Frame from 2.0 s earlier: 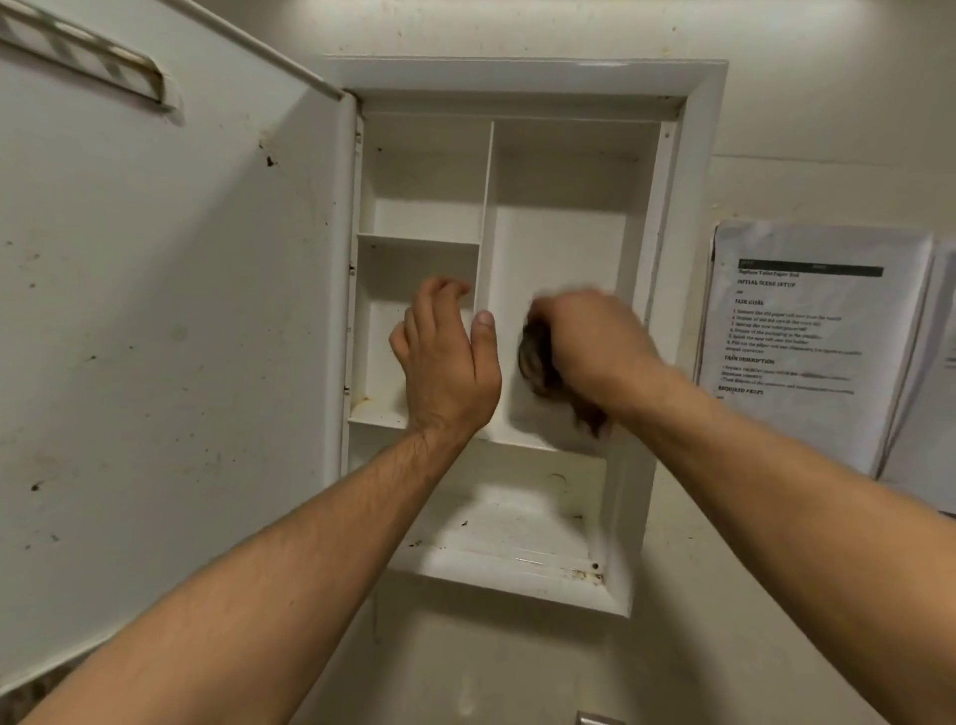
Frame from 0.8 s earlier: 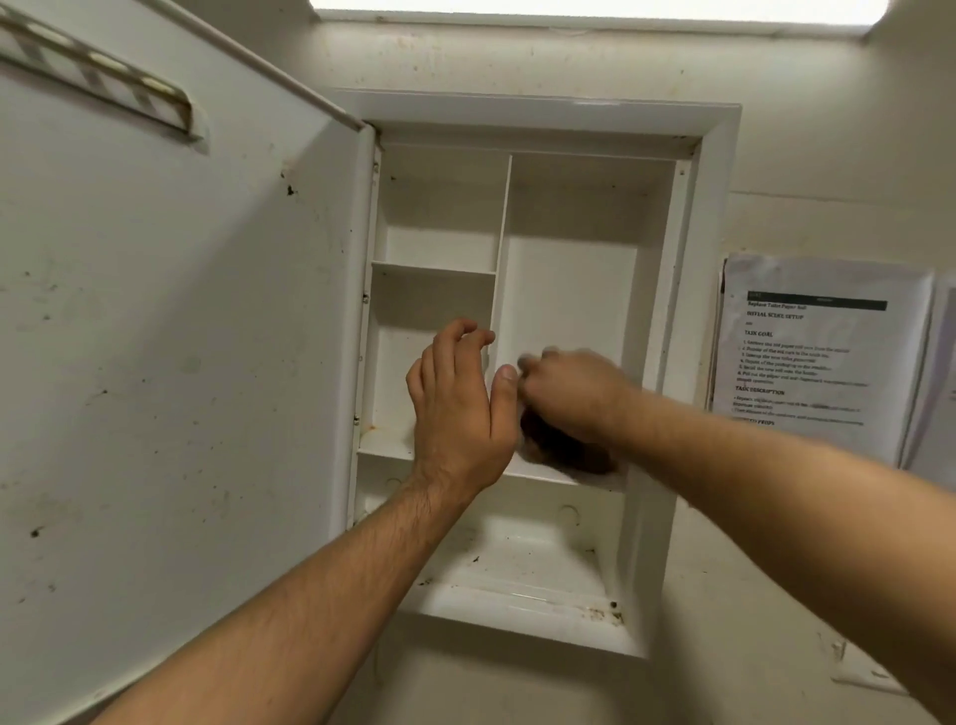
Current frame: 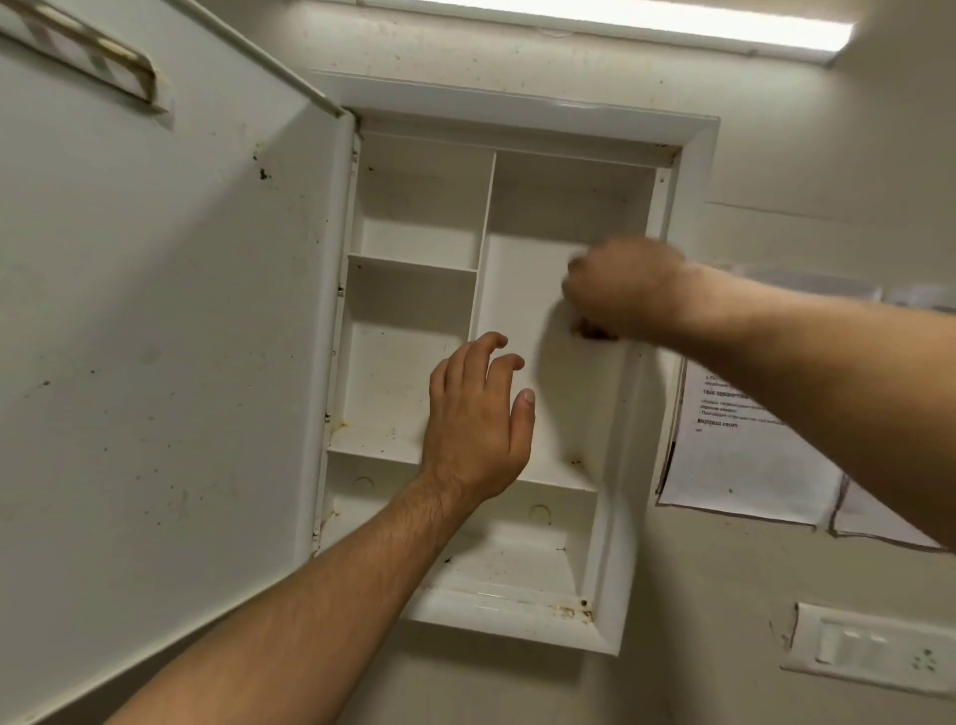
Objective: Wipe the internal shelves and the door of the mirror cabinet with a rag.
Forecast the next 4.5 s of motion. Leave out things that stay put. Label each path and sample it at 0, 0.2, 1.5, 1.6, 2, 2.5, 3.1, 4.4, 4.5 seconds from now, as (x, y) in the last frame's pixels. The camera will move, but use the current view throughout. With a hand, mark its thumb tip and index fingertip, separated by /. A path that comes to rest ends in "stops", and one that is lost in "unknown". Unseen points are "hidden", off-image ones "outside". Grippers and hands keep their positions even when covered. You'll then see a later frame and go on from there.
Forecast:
brown checked rag: (593, 324) (598, 437) (591, 436) (589, 482) (595, 397) (616, 282) (579, 499) (469, 633) (509, 630)
left hand: (522, 392)/(514, 366) (518, 404)/(511, 374) (513, 418)/(505, 385) (509, 419)/(502, 384) (539, 415)/(526, 377) (553, 401)/(541, 352) (540, 545)/(535, 488) (428, 646)/(433, 591) (436, 635)/(436, 576)
right hand: (579, 308)/(586, 284) (582, 425)/(580, 405) (607, 451)/(604, 410) (613, 511)/(610, 474) (615, 434)/(613, 370) (642, 319)/(649, 266) (626, 564)/(609, 501) (477, 647)/(460, 612) (531, 627)/(523, 588)

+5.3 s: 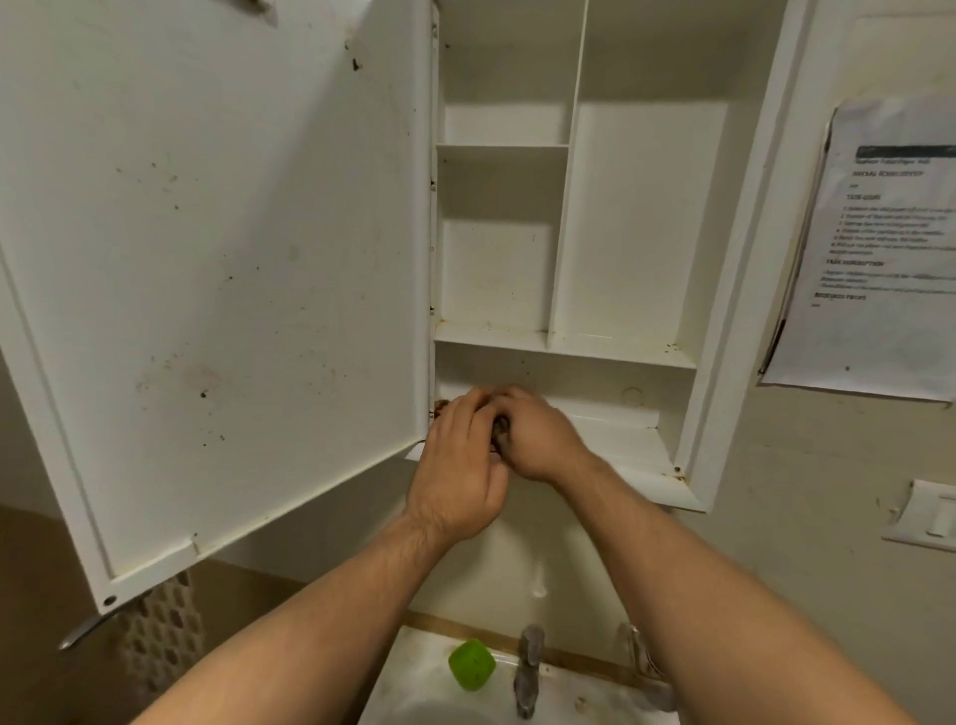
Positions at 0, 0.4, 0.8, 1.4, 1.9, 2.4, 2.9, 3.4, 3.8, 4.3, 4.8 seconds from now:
brown checked rag: (499, 432) (619, 427) (563, 418) (650, 465) (531, 458) (638, 436) (615, 401) (565, 435) (611, 409) (478, 393) (445, 378)
left hand: (487, 462)/(497, 416) (469, 464)/(471, 427) (499, 449)/(498, 409) (497, 460)/(484, 422) (478, 466)/(468, 432) (535, 459)/(526, 422) (556, 445)/(550, 413) (545, 443)/(542, 411) (520, 435)/(511, 402) (482, 451)/(487, 418) (457, 458)/(465, 439)
right hand: (490, 429)/(479, 416) (574, 428)/(565, 413) (593, 434)/(590, 435) (666, 471)/(661, 457) (540, 488)/(538, 459) (663, 452)/(671, 427) (581, 436)/(615, 413) (573, 446)/(586, 426) (546, 421)/(583, 415) (505, 418)/(479, 399) (453, 403)/(444, 388)

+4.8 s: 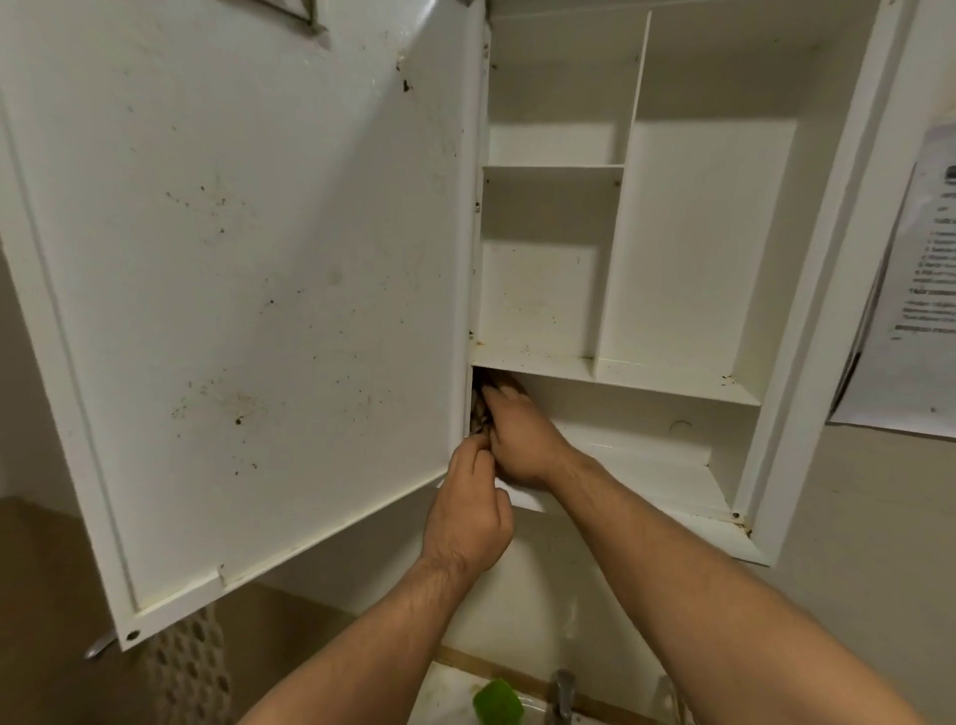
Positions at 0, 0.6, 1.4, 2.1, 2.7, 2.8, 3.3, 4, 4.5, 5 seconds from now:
brown checked rag: (481, 404) (490, 434) (531, 442) (532, 478) (483, 335) (486, 329) (485, 340) (515, 217) (535, 340) (528, 341)
left hand: (493, 490)/(501, 469) (505, 525)/(495, 477) (481, 526)/(493, 490) (519, 490)/(501, 487) (503, 443)/(497, 418) (500, 437)/(496, 391) (489, 420)/(477, 387) (503, 344)/(504, 268) (512, 336)/(492, 337) (520, 354)/(501, 352)
right hand: (489, 431)/(479, 414) (500, 450)/(469, 428) (526, 466)/(539, 450) (546, 496)/(528, 470) (496, 340)/(495, 347) (498, 328)/(479, 324) (497, 369)/(501, 366) (504, 308)/(499, 245) (526, 341)/(528, 343) (515, 317)/(511, 303)

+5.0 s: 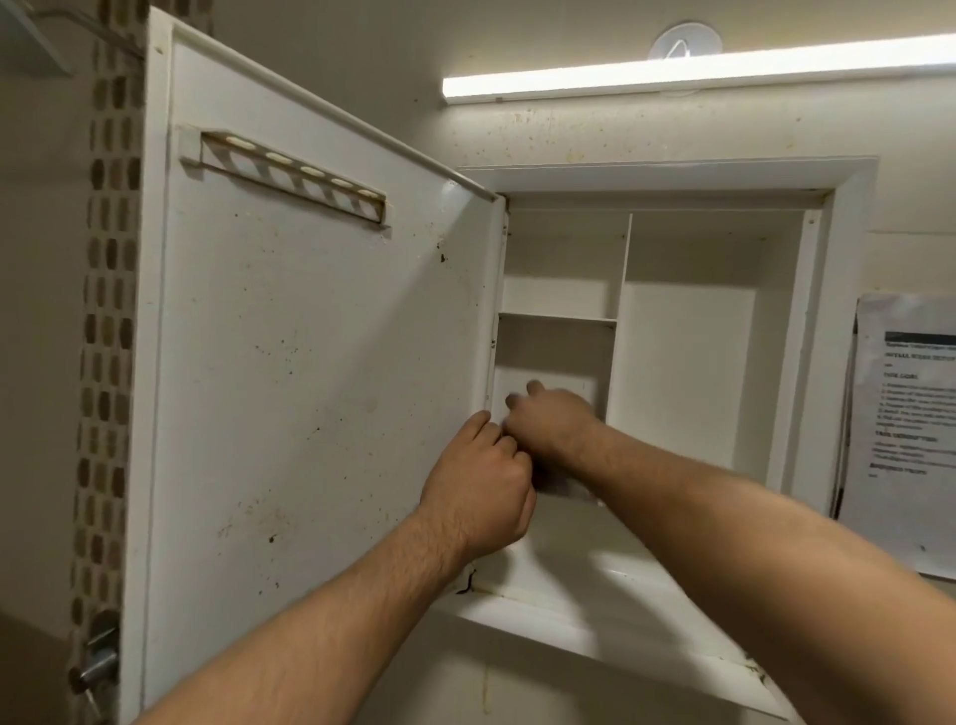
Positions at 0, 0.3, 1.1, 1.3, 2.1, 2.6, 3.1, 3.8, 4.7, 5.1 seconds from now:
brown checked rag: (535, 460) (599, 400) (500, 424) (558, 486) (543, 491) (534, 494) (575, 554) (632, 506) (684, 504) (707, 459)
left hand: (529, 477)/(510, 473) (537, 477)/(516, 474) (483, 476)/(492, 432) (506, 484)/(504, 442) (487, 483)/(496, 442) (471, 486)/(486, 448) (557, 504)/(555, 479) (585, 504)/(582, 473) (562, 516)/(573, 487) (560, 518)/(572, 491)
right hand: (523, 437)/(519, 424) (549, 437)/(555, 422) (505, 467)/(495, 459) (538, 479)/(562, 466) (499, 503)/(487, 483) (535, 508)/(562, 484) (591, 527)/(583, 516) (644, 498)/(620, 508) (681, 490)/(716, 495) (708, 437)/(725, 441)

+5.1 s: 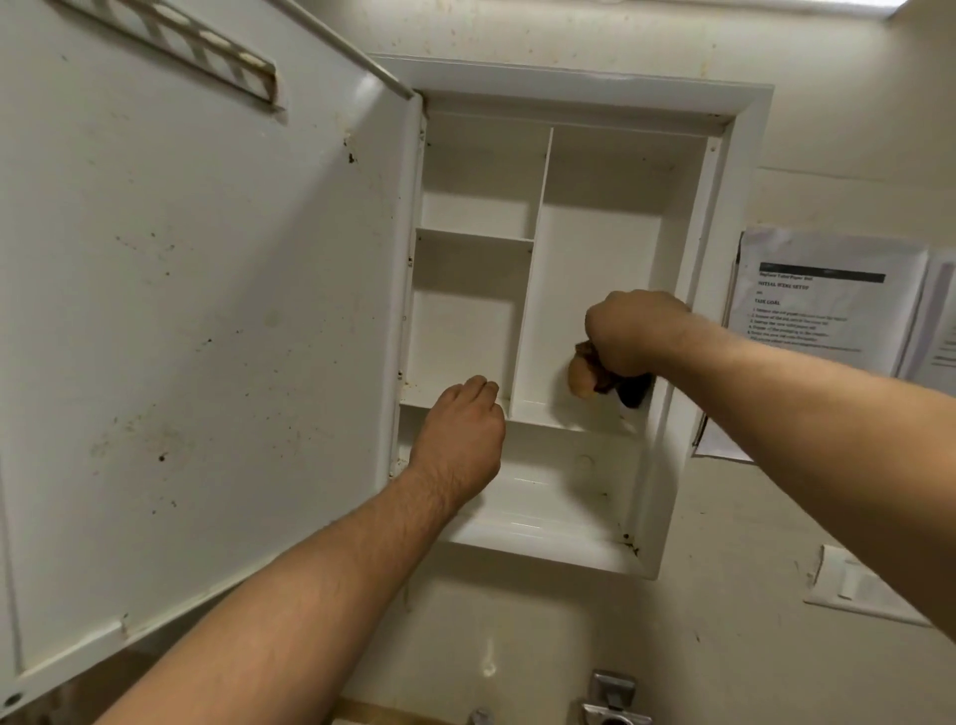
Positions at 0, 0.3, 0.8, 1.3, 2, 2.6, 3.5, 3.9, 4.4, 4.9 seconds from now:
brown checked rag: (608, 375) (575, 423) (610, 243) (607, 174) (680, 217) (682, 185) (447, 124) (463, 104) (662, 207) (657, 197)
left hand: (475, 433)/(487, 410) (474, 431)/(490, 405) (559, 281)/(559, 206) (554, 279)/(564, 237) (543, 287)/(539, 255) (541, 284)/(549, 237) (409, 241)/(414, 167) (467, 241)/(473, 163) (585, 281)/(587, 220) (542, 307)/(546, 249)
right hand: (610, 355)/(624, 358) (586, 424)/(600, 429) (616, 250)/(605, 225) (565, 205)/(582, 170) (675, 243)/(684, 204) (667, 225)/(705, 144) (428, 158)/(467, 91) (462, 157)/(448, 90) (654, 240)/(697, 156) (667, 214)/(713, 135)

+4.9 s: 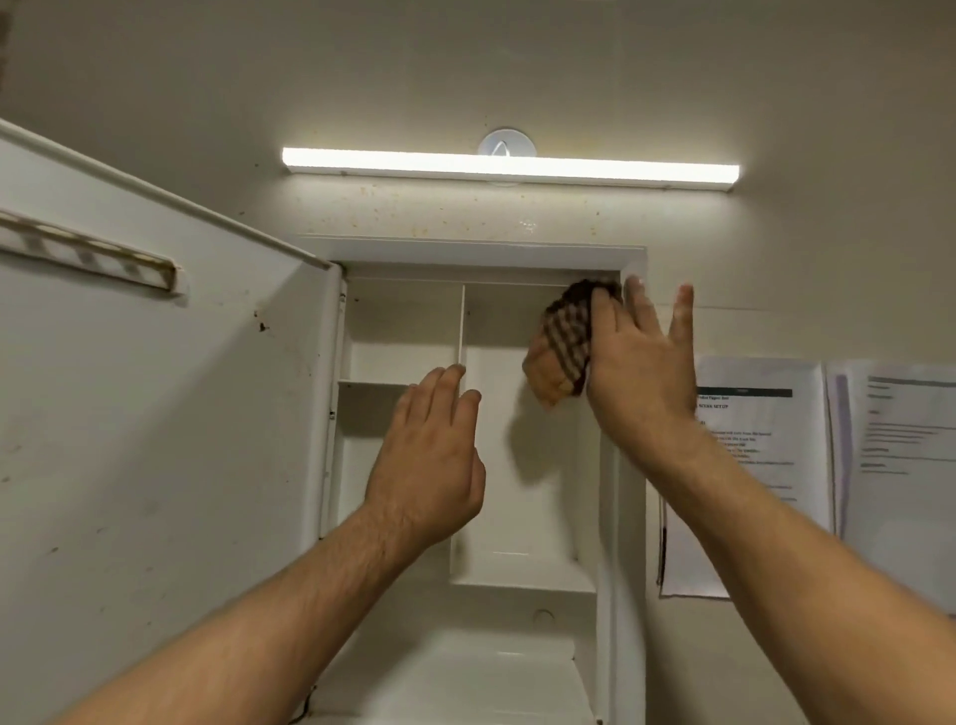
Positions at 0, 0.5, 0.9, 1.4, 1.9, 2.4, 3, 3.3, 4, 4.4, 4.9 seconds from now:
brown checked rag: (566, 339) (585, 407) (577, 468) (565, 450) (482, 323) (490, 328) (495, 348) (524, 356) (562, 380) (554, 356) (486, 563)
left hand: (469, 453)/(468, 393) (504, 485)/(506, 424) (510, 500)/(509, 438) (469, 499)/(465, 435) (434, 491)/(461, 424) (435, 496)/(460, 431) (450, 483)/(458, 434) (456, 481)/(457, 430) (471, 476)/(458, 434) (478, 477)/(467, 434) (435, 538)/(446, 478)
right hand: (578, 354)/(604, 286) (598, 399)/(594, 359) (577, 464)/(590, 443) (568, 436)/(561, 405) (480, 341)/(465, 324) (479, 352)/(477, 337) (505, 389)/(501, 350) (546, 396)/(543, 336) (578, 421)/(585, 377) (584, 388)/(579, 341) (460, 529)/(450, 538)

